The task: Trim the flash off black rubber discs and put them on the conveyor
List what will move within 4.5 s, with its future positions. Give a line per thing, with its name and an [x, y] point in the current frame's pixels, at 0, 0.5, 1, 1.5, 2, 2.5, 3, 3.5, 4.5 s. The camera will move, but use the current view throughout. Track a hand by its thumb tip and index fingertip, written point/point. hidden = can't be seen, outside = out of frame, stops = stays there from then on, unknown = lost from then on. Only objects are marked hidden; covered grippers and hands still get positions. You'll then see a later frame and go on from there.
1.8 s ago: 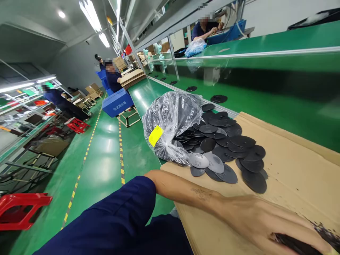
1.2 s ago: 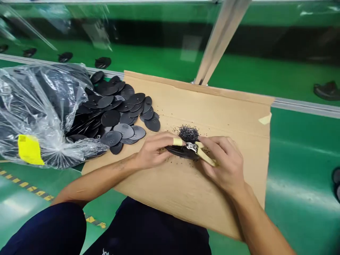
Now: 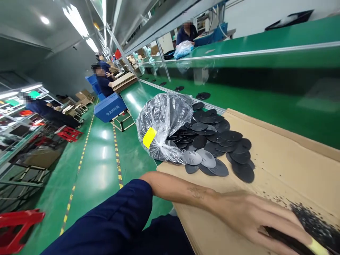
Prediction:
black rubber disc: [287, 240] [291, 237] [291, 201] [306, 133] [307, 136] [288, 128] stops
black rubber disc: hidden hidden hidden hidden hidden hidden hidden [248, 178] outside
left hand: outside/[300, 245] outside/[310, 240] [271, 167]/[290, 186] [316, 142]/[314, 139] [304, 133]/[313, 133] outside [295, 249]/outside [256, 167]/[258, 173] outside

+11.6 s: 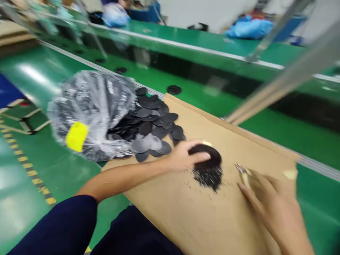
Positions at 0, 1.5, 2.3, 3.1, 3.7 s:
cream-handled flush cutters: hidden [237, 190] [252, 211] [232, 195] [241, 179]
black rubber disc: [205, 156] [210, 176] [210, 183] [213, 187] [207, 159]
left hand: [214, 156]/[213, 148] [215, 177]/[219, 170] [205, 175]/[221, 178] [213, 184]/[223, 183] [203, 142]/[210, 156]

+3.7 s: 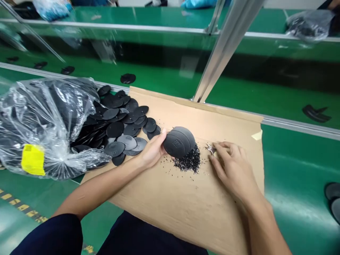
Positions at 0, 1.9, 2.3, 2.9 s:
cream-handled flush cutters: [214, 152] [221, 156] stops
black rubber disc: [178, 142] [173, 87] stops
curved black rubber piece: [316, 114] hidden [304, 111] [188, 160]
black rubber disc: [150, 125] [150, 125] [149, 126] [182, 155]
left hand: [168, 128]/[181, 139] [125, 143]/[129, 143] [145, 123]/[154, 124] [182, 150]/[179, 144]

